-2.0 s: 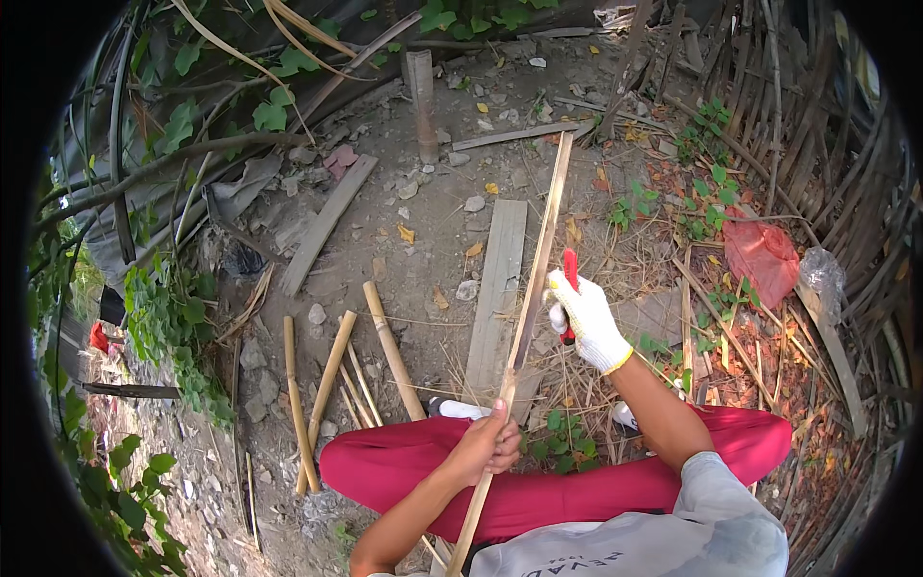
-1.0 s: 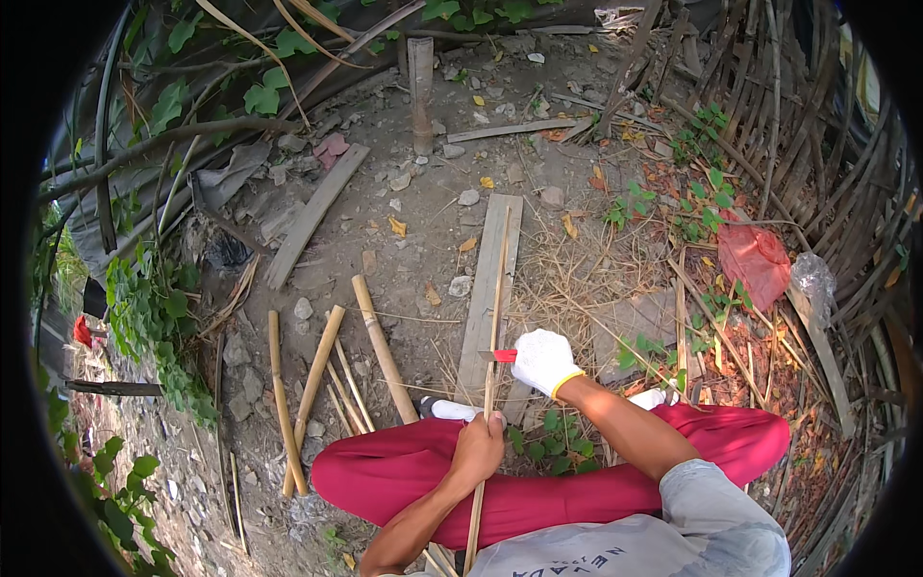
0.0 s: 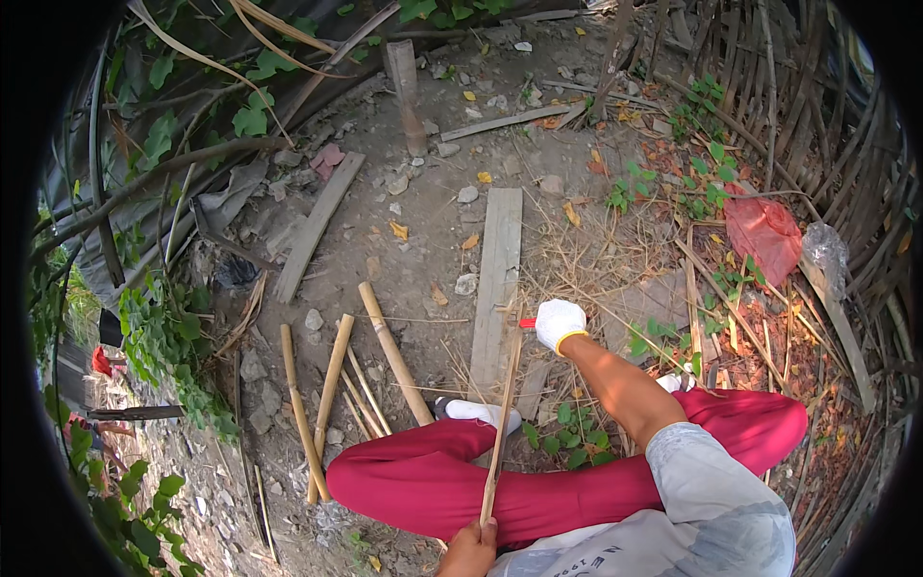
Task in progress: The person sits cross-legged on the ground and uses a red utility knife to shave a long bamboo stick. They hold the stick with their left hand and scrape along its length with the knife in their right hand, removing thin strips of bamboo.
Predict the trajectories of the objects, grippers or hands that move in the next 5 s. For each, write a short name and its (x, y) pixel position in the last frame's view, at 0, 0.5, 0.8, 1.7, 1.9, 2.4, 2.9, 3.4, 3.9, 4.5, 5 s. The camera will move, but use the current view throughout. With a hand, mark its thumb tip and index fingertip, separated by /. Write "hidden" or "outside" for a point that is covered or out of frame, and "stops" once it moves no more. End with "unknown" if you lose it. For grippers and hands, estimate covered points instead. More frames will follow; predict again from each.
long split bamboo stick: (500, 437) (517, 443) (488, 412) (498, 406) (501, 412) (517, 433) (501, 442) (492, 387) (496, 374) (496, 369) (502, 397)
red utility knife: (529, 323) (586, 289) (579, 325) (520, 384) (521, 386) (547, 330) (611, 280) (606, 318) (519, 385) stops
left hand: (492, 524)/(492, 526) (473, 560)/(470, 556) (485, 480)/(486, 498) (488, 428)/(500, 448) (493, 435)/(501, 456) (504, 469)/(514, 491) (463, 531)/(473, 553) (474, 468)/(492, 481) (482, 449)/(503, 469) (491, 448)/(507, 459) (500, 443)/(510, 459)
right hand: (543, 322)/(549, 321) (599, 290)/(601, 291) (577, 338)/(585, 338) (529, 389)/(536, 389) (532, 391)/(538, 387) (557, 335)/(563, 333) (621, 283)/(626, 285) (593, 330)/(607, 337) (515, 391)/(534, 389) (519, 389)/(536, 385) (530, 386)/(538, 384)

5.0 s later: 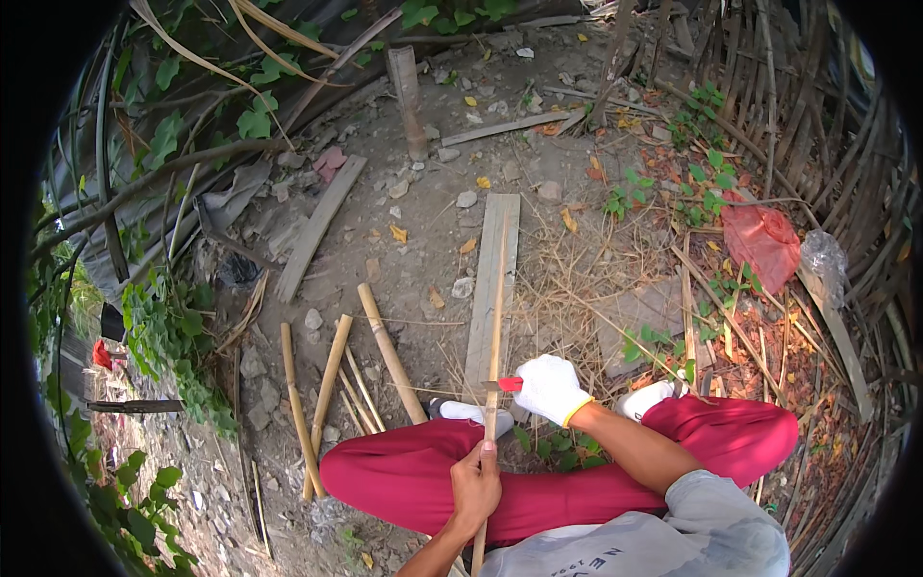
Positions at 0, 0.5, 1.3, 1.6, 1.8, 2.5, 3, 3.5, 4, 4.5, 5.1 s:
long split bamboo stick: (492, 398) (484, 404) (510, 411) (521, 430) (509, 438) (481, 396) (485, 395) (483, 373) (494, 411) (504, 440) (471, 432)
red utility knife: (512, 384) (504, 378) (542, 313) (589, 284) (618, 281) (575, 338) (520, 388) (508, 384) (511, 354) (534, 317) (589, 313)
left hand: (489, 443)/(498, 459) (483, 441)/(490, 449) (503, 457)/(509, 472) (493, 505)/(501, 512) (465, 528)/(471, 529) (458, 480)/(488, 483) (472, 453)/(506, 457) (494, 449)/(501, 458) (511, 477)/(500, 478) (503, 530)/(494, 529) (464, 502)/(472, 511)
right hand: (521, 388)/(529, 386) (510, 384)/(518, 380) (553, 317)/(559, 317) (599, 291)/(604, 291) (628, 288)/(630, 289) (554, 353)/(579, 356) (515, 394)/(533, 388) (515, 384)/(526, 384) (526, 356)/(532, 355) (547, 318)/(551, 318) (589, 326)/(598, 324)

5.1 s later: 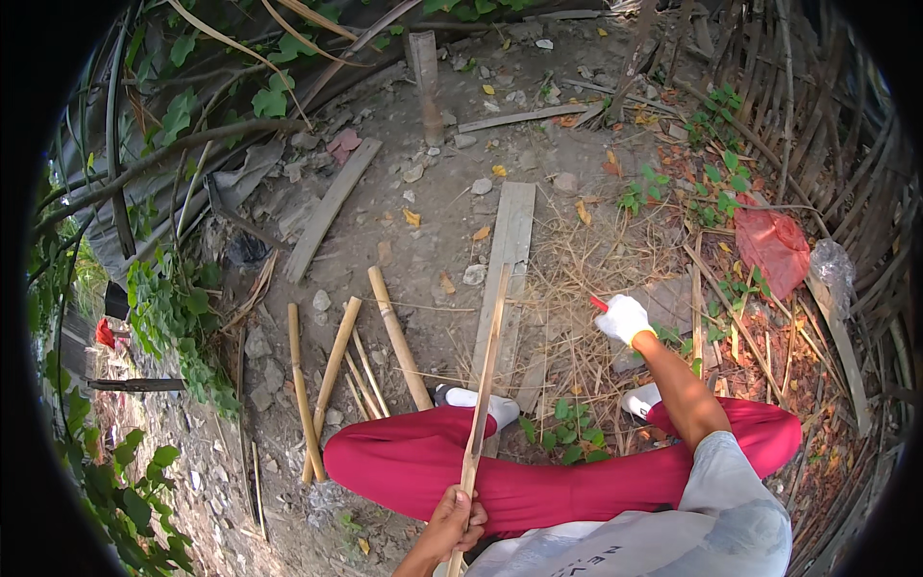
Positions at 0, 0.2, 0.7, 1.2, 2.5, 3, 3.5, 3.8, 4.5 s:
long split bamboo stick: (479, 420) (485, 389) (499, 373) (500, 408) (441, 397) (461, 391) (490, 379) (496, 377) (489, 392)
red utility knife: (601, 306) (560, 348) (523, 371) (524, 353) (604, 321) (582, 322) (537, 360) (530, 384) (510, 360)
left hand: (469, 490)/(476, 500) (472, 446)/(490, 455) (488, 427)/(504, 442) (494, 446)/(503, 465) (437, 491)/(452, 505) (461, 471)/(475, 484) (479, 458)/(491, 471) (487, 442)/(498, 457) (492, 430)/(501, 448)
right hand: (600, 319)/(609, 317) (556, 358)/(567, 358) (526, 377)/(537, 377) (533, 361)/(540, 359) (586, 310)/(589, 317) (584, 315)/(568, 309) (530, 367)/(544, 363) (521, 389)/(542, 387) (519, 363)/(526, 359)

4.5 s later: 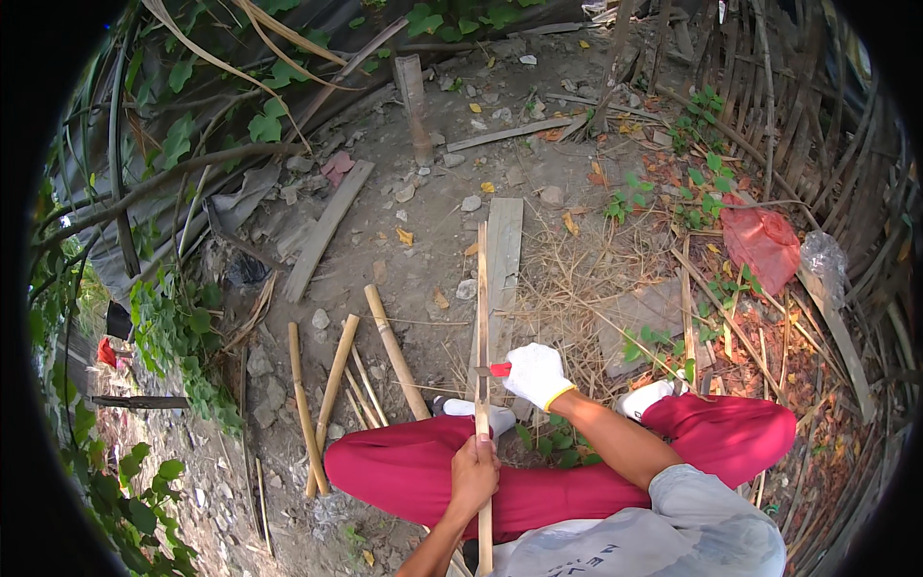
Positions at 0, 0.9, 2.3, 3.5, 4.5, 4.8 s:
long split bamboo stick: (482, 400) (480, 414) (486, 404) (530, 439) (512, 412) (499, 393)
red utility knife: (502, 369) (500, 345) (504, 364) (574, 290) (533, 326) (572, 312)
left hand: (485, 436)/(496, 453) (487, 457)/(496, 473) (489, 449)/(497, 475) (512, 474)/(512, 502) (502, 443)/(507, 471) (479, 449)/(483, 478)
right hand: (511, 371)/(517, 368) (517, 344)/(522, 342) (524, 362)/(530, 359) (578, 303)/(583, 304) (546, 346)/(552, 346) (563, 327)/(577, 328)

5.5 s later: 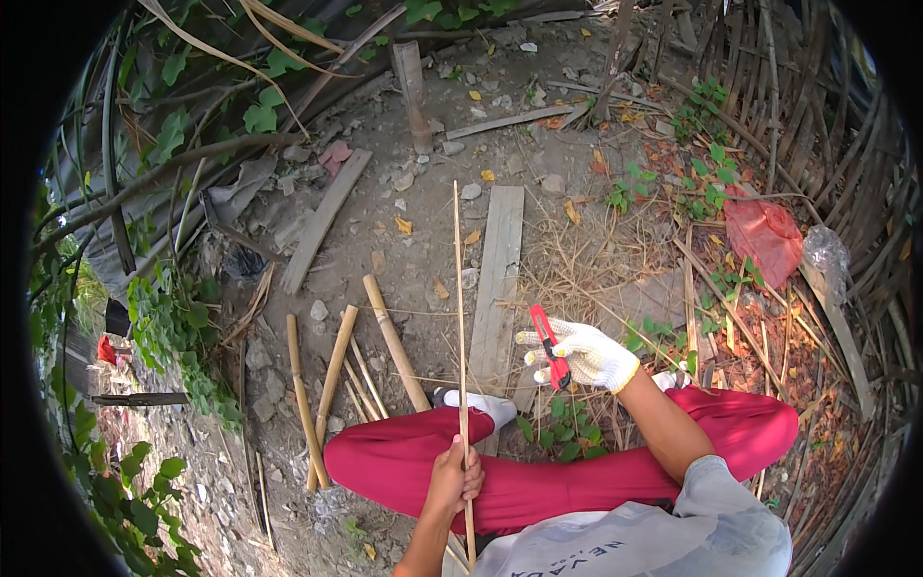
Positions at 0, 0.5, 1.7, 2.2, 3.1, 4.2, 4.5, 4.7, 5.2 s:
long split bamboo stick: (463, 378) (464, 378) (494, 374) (488, 400) (534, 418) (504, 399) (497, 401) (523, 412) (525, 432)
red utility knife: (548, 343) (537, 334) (517, 360) (504, 360) (610, 271) (526, 357) (516, 353) (556, 312) (578, 292)
left hand: (457, 434)/(470, 462) (459, 434)/(472, 462) (484, 408)/(492, 437) (483, 413)/(492, 437) (486, 509)/(485, 538) (497, 418)/(504, 444) (493, 419)/(499, 445) (507, 446)/(509, 474) (493, 513)/(490, 533)
right hand: (557, 349)/(530, 321) (545, 350)/(527, 335) (519, 361)/(537, 363) (523, 358)/(528, 358) (618, 276)/(622, 279) (541, 358)/(548, 358) (536, 350)/(541, 351) (569, 316)/(573, 319) (593, 296)/(597, 299)

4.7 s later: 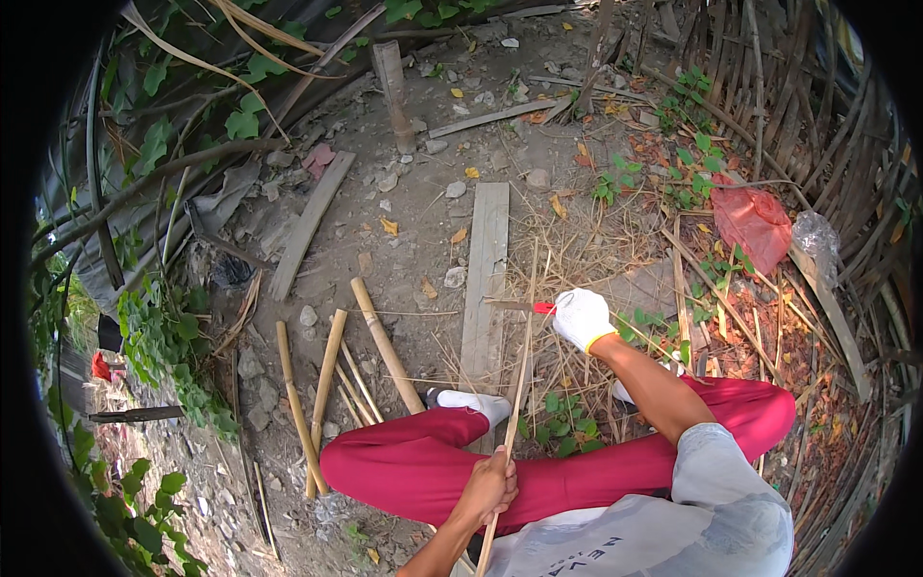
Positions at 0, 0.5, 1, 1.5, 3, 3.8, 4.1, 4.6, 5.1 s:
long split bamboo stick: (515, 410) (518, 429) (461, 401) (465, 392) (491, 397) (513, 427) (468, 422) (445, 390) (453, 390)
red utility knife: (544, 307) (565, 286) (575, 302) (613, 275) (508, 334) (550, 288) (594, 277) (592, 308) (601, 284)
left hand: (501, 445)/(505, 472) (492, 512)/(489, 532) (448, 483)/(463, 512) (451, 466)/(465, 495) (489, 431)/(498, 458) (477, 516)/(490, 537) (435, 520)/(454, 537) (442, 475)/(458, 503) (448, 471)/(466, 498)
right hand: (557, 311)/(561, 313) (580, 289)/(584, 292) (566, 313)/(569, 324) (607, 282)/(618, 289) (522, 333)/(529, 332) (560, 292)/(565, 292) (584, 288)/(597, 292) (590, 286)/(585, 294) (600, 268)/(595, 296)

